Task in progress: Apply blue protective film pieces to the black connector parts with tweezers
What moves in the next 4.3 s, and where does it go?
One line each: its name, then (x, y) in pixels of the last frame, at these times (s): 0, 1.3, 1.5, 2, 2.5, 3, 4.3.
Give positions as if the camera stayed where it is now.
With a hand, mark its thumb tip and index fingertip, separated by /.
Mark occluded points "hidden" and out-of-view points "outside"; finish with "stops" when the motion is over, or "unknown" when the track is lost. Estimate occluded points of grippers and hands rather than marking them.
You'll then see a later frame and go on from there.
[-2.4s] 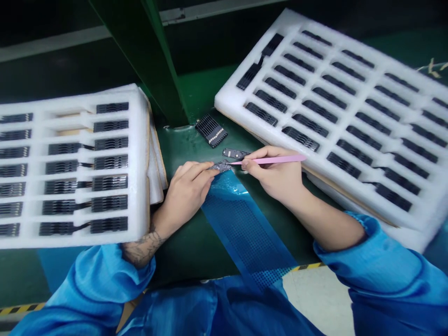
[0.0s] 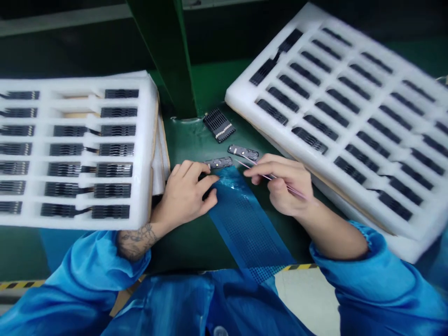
pink tweezers: (272, 177) (264, 174) (258, 175) (256, 174) (258, 172) (280, 156) (275, 156)
blue protective film sheet: (246, 224) (256, 219) (255, 219) (256, 218) (256, 218) (258, 215) (258, 215)
left hand: (214, 186)/(217, 176) (217, 195)/(219, 183) (218, 194)/(216, 186) (219, 194)/(216, 187) (220, 193)/(216, 187) (214, 174)/(220, 164) (218, 178)/(221, 175)
right hand: (263, 180)/(245, 175) (233, 187)/(235, 181) (228, 186)/(231, 180) (226, 185)/(229, 180) (228, 181)/(232, 179) (243, 158)/(249, 159) (241, 160)/(247, 160)

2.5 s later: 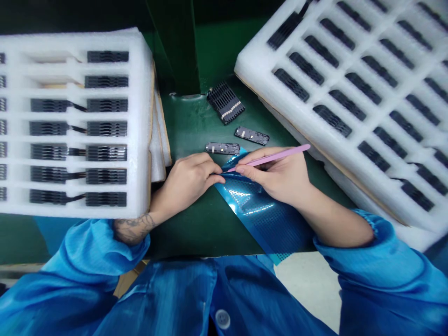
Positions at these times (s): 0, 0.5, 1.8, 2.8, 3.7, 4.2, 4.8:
pink tweezers: (270, 158) (297, 138) (291, 139) (306, 139) (270, 145) (248, 161) (282, 165)
blue protective film sheet: (265, 207) (267, 204) (267, 204) (267, 204) (267, 204) (267, 208) (291, 215)
small black connector plate: (223, 148) (227, 144) (231, 152) (229, 152) (225, 150) (218, 145) (218, 145)
left hand: (224, 181)/(220, 174) (219, 160)/(226, 149) (223, 164)/(226, 161) (221, 164)/(226, 160) (215, 160)/(221, 158) (221, 166)/(221, 151) (226, 172)/(225, 159)
right hand: (234, 168)/(239, 165) (254, 141)/(260, 143) (250, 144)/(256, 144) (266, 138)/(263, 134) (263, 142)/(256, 137) (242, 173)/(236, 157) (255, 175)/(251, 163)

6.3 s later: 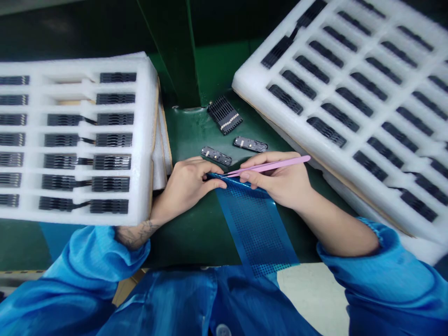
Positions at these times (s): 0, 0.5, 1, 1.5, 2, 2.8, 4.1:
pink tweezers: (266, 167) (265, 166) (265, 165) (288, 156) (296, 153) (306, 152) (279, 160)
small black connector plate: (217, 156) (217, 156) (217, 156) (217, 156) (217, 156) (231, 172) (228, 172)
left hand: (226, 184)/(223, 176) (228, 182)/(223, 176) (227, 182)/(223, 176) (228, 191)/(229, 178) (223, 193)/(233, 188) (223, 184)/(228, 176) (222, 184)/(226, 179)
right hand: (238, 174)/(241, 168) (235, 173)/(238, 167) (236, 173)/(238, 167) (254, 157)/(257, 156) (262, 153)/(263, 153) (266, 148)/(271, 151) (245, 165)/(249, 167)

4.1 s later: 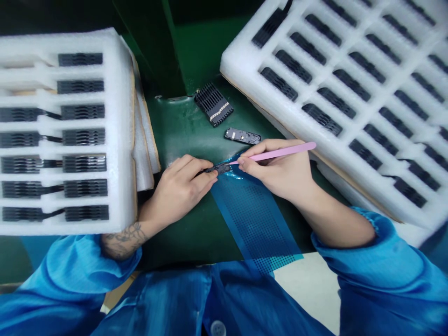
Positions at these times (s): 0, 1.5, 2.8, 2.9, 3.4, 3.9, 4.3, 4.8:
pink tweezers: (272, 154) (254, 170) (263, 173) stops
blue protective film sheet: (253, 215) (258, 224) (255, 228) (256, 228) (255, 227) stops
small black connector plate: (218, 169) (209, 151) (204, 152) stops
left hand: (213, 181)/(217, 176) (207, 169)/(211, 160) (218, 183)/(216, 178) stops
right hand: (237, 160)/(241, 162) (236, 186)/(240, 173) (232, 183)/(227, 174) (230, 181)/(227, 174) stops

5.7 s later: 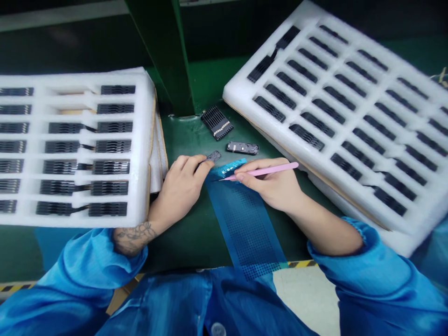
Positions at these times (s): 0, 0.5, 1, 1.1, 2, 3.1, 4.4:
pink tweezers: (259, 172) (277, 164) (266, 164) (266, 164) (268, 161) (253, 167) (267, 155)
small black connector plate: (210, 158) (222, 172) (220, 172) (220, 172) (220, 173) (223, 166) (247, 151)
left hand: (203, 174)/(212, 164) (216, 186)/(220, 180) (216, 186)/(220, 179) (216, 186)/(220, 180) (215, 185)/(219, 179) (212, 181)/(217, 174) (231, 156)/(238, 153)
right hand: (234, 176)/(233, 174) (248, 163)/(248, 163) (240, 164)/(240, 164) (240, 165)/(239, 165) (242, 162)/(241, 163) (238, 177)/(232, 171) (256, 156)/(255, 163)

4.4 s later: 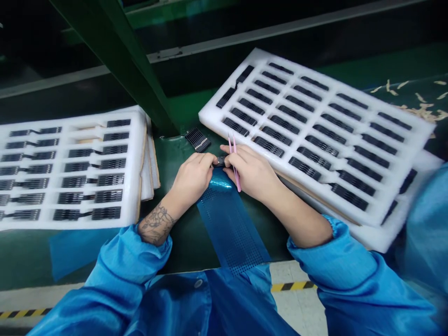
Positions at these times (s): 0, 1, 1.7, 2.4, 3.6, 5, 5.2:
pink tweezers: (235, 164) (231, 165) (232, 169) (243, 169) (224, 179) (222, 176) (224, 170)
small black connector plate: (218, 162) (215, 170) (214, 169) (211, 168) (76, 144) hidden hidden
small black connector plate: (224, 161) (218, 164) (216, 168) (214, 167) (81, 142) hidden hidden
left hand: (210, 167)/(215, 164) (205, 174)/(213, 170) (206, 178)/(208, 174) (203, 179)/(207, 175) (64, 145)/(78, 134) (194, 140)/(203, 137) (192, 154)/(196, 142)
right hand: (227, 166)/(226, 171) (221, 174)/(223, 169) (221, 174)/(224, 175) (224, 172)/(232, 174) (214, 188)/(217, 184) (215, 183)/(216, 178) (215, 178)/(216, 176)

